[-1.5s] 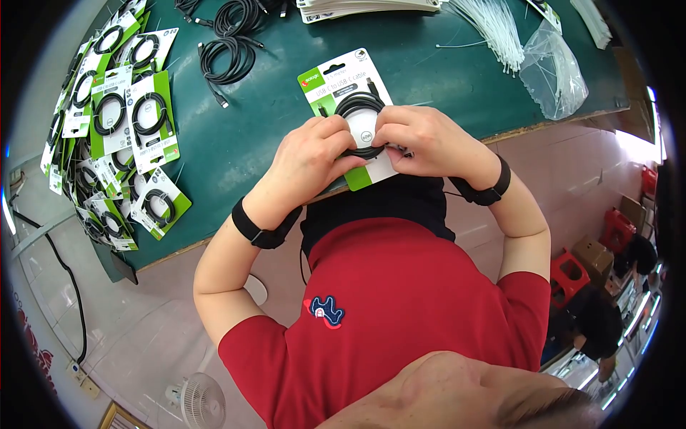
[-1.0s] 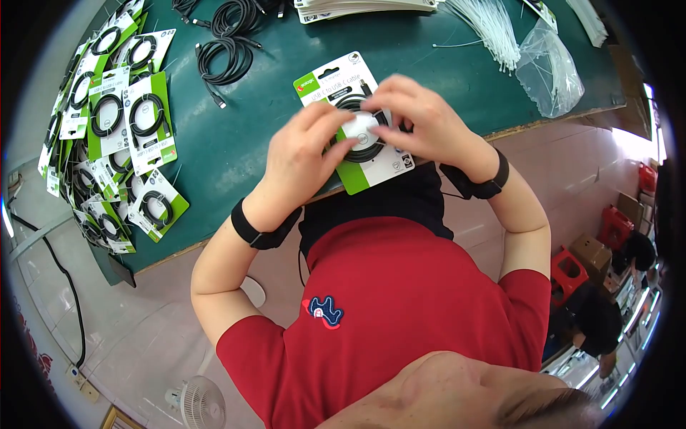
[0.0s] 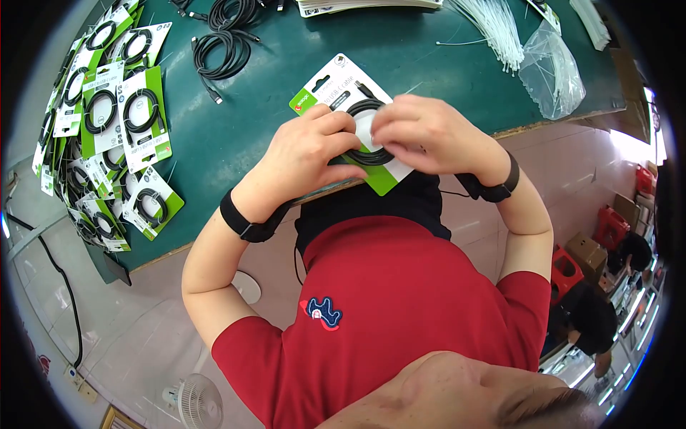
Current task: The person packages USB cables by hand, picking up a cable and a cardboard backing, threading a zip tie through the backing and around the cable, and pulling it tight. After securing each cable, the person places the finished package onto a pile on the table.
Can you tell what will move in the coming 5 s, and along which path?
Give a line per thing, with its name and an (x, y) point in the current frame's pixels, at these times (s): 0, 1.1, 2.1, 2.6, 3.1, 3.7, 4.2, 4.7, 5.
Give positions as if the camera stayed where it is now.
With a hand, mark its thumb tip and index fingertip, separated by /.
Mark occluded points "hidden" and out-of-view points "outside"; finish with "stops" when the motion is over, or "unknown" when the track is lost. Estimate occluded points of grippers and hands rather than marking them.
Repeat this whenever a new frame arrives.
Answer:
left hand: (357, 167)/(350, 148) (365, 167)/(355, 156) (369, 165)/(363, 154) (370, 165)/(363, 154) (369, 167)/(362, 156) (369, 167)/(363, 154) (342, 168)/(327, 148) (354, 167)/(360, 150) (359, 171)/(365, 152)
right hand: (394, 139)/(384, 133) (398, 160)/(392, 144) (402, 143)/(397, 122) (392, 129)/(389, 110) (368, 115)/(365, 106) (398, 160)/(393, 149) (397, 163)/(392, 151) (395, 178)/(386, 166) (413, 174)/(407, 160)

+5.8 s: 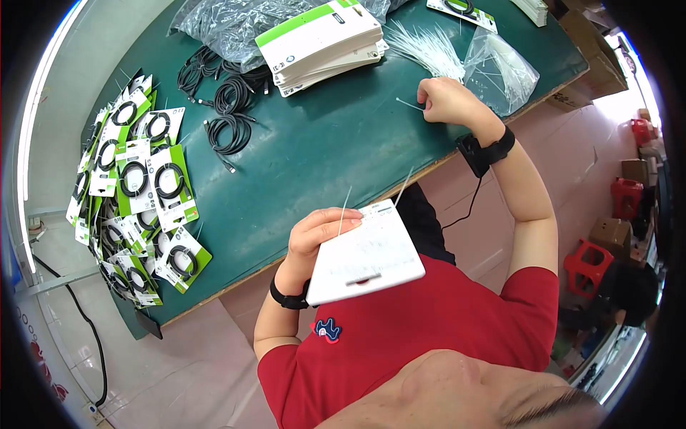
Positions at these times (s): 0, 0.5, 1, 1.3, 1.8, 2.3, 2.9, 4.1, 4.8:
green and white cardboard backing: (364, 252) (373, 263) (376, 260) (377, 257) (380, 259) (383, 261) (381, 268) (387, 266) (303, 149)
white zip tie: (416, 106) (425, 121) (418, 119) (422, 118) (368, 165) (368, 169) (362, 170) (367, 188) (348, 175)
left hand: (356, 239)/(356, 221) (358, 246)/(356, 229) (361, 243)/(358, 226) (361, 240)/(358, 224) (366, 243)/(368, 230) (370, 247)/(373, 234) (373, 255)/(369, 238) (375, 249)/(374, 235) (321, 189)/(318, 175)
right hand: (430, 108)/(426, 102) (433, 108)/(434, 107) (429, 116)/(433, 116) (432, 113)/(431, 112) (373, 156)/(368, 156) (370, 164)/(366, 163) (363, 172)/(358, 172) (371, 199)/(369, 199) (376, 167)/(368, 158)

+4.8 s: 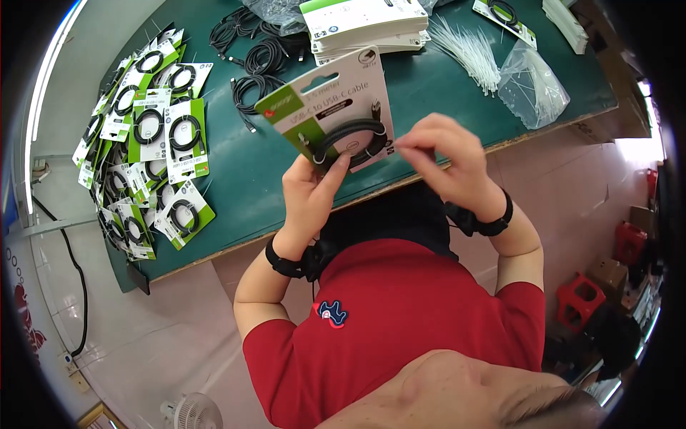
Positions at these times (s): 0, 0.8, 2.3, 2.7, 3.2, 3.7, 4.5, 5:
green and white cardboard backing: (334, 116) (334, 112) (344, 130) (342, 131) (344, 135) (341, 123) (360, 135) (353, 135)
coiled black USB cable: (349, 144) (347, 129) (351, 132) (348, 131) (350, 136) (340, 128) (354, 143) (353, 142)
white zip tie: (377, 149) (364, 170) (370, 148) (367, 145) (365, 154) (361, 151) (366, 172) (365, 170)
left hand: (346, 159)/(345, 145) (346, 152)/(343, 142) (345, 146)/(354, 149) (342, 143)/(350, 148) (342, 148)/(352, 151) (334, 147)/(346, 147) (346, 160)/(366, 149) (348, 167)/(356, 149)
right hand: (408, 146)/(402, 135) (384, 176)/(383, 174) (378, 150)/(379, 143) (374, 149)/(376, 144) (375, 161)/(376, 156) (396, 147)/(392, 130) (395, 174)/(396, 163) (392, 171)/(384, 155)

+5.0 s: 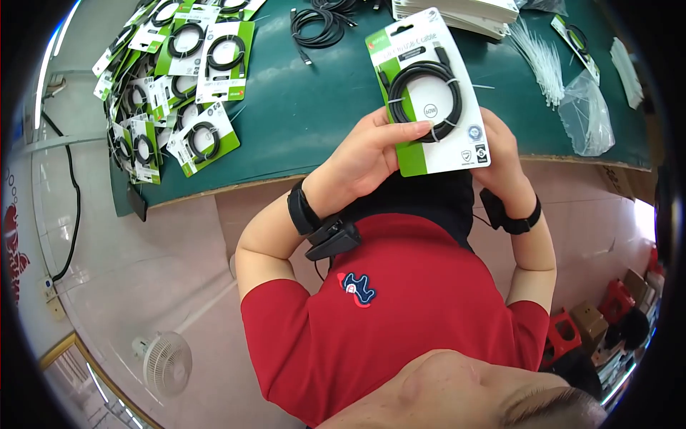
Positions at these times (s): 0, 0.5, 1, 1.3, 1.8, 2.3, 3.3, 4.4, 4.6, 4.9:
green and white cardboard backing: (427, 94) (420, 93) (419, 92) (410, 104) (365, 88) (94, 121) (111, 124) stops
coiled black USB cable: (424, 102) (426, 106) (421, 109) (412, 126) (369, 109) (92, 125) (110, 125) stops
black smartphone: (137, 203) (137, 203) (137, 203) (137, 203) (137, 203) (137, 203) (137, 203) (119, 183) (115, 181) (113, 181)
left hand: (424, 123)/(431, 109) (421, 127)/(421, 109) (401, 122)/(411, 115) (397, 140)/(405, 129) (349, 122)/(357, 108) (93, 133)/(92, 141) (112, 174)/(100, 183) (123, 199)/(125, 198) (123, 191)/(121, 193) (123, 189)/(118, 190)
right hand: (457, 144)/(456, 124) (444, 149)/(448, 128) (435, 139)/(437, 117) (431, 106)/(433, 91) (401, 95)/(393, 76) (468, 75)/(465, 64) (449, 80)/(446, 76) (408, 97)/(408, 97) (402, 97)/(402, 97) (391, 103)/(392, 102)

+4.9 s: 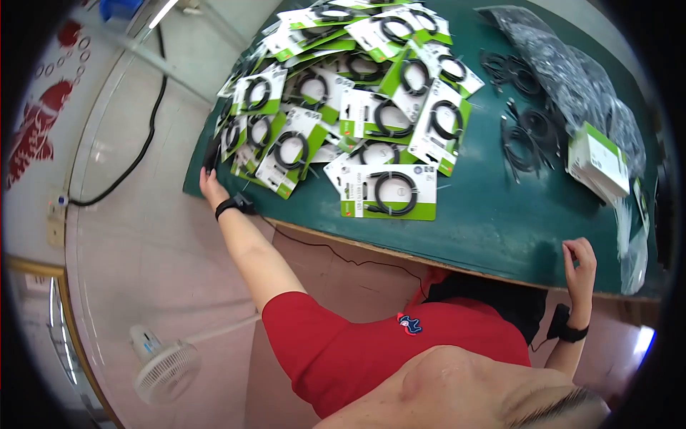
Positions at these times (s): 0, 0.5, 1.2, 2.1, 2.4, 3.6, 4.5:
black smartphone: (211, 154) (225, 160) stops
coiled black USB cable: (522, 149) (522, 149) (523, 150) (541, 215) (572, 238) (586, 232) (590, 238)
left hand: (211, 170)/(203, 166) (218, 182)/(215, 178) (517, 167)/(526, 158) (550, 224)/(550, 224) (580, 246)/(582, 249) (602, 239)/(602, 215) (602, 224)/(605, 212)
right hand: (567, 247)/(568, 246) (576, 274)/(577, 273) (591, 291)/(593, 289) (586, 278)/(587, 274) (584, 276)/(584, 264) (613, 242)/(612, 226) (624, 245)/(615, 227)

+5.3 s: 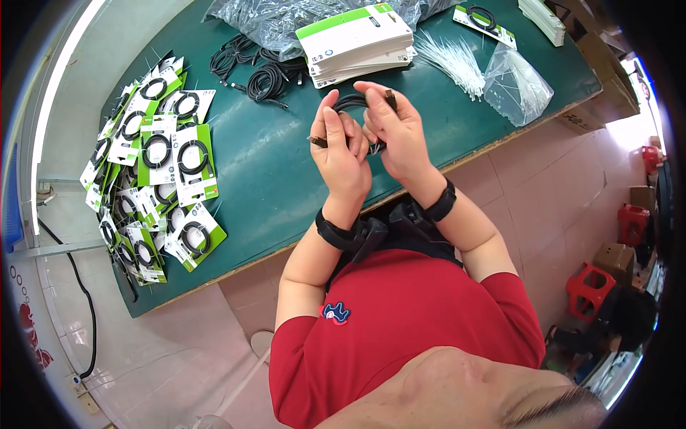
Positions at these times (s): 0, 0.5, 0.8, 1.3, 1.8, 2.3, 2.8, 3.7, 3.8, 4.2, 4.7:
coiled black USB cable: (355, 124) (361, 127) (363, 131) (362, 138) (371, 149) (355, 139) (363, 143) (358, 149) (363, 149) (351, 155) (374, 166)
left hand: (326, 112)/(338, 90) (327, 106)/(351, 94) (334, 106)/(354, 94) (331, 115)/(352, 101) (349, 126)/(371, 121) (321, 122)/(344, 109) (334, 124)/(357, 110) unknown
right hand: (377, 90)/(352, 86) (377, 90)/(352, 92) (370, 96)/(349, 101) (374, 95)/(349, 111) (376, 98)/(360, 122) (361, 108)/(348, 111) (370, 105)/(351, 117) (377, 113)/(348, 117) (379, 112)/(350, 115) (396, 114)/(389, 94) (413, 186)/(409, 181)

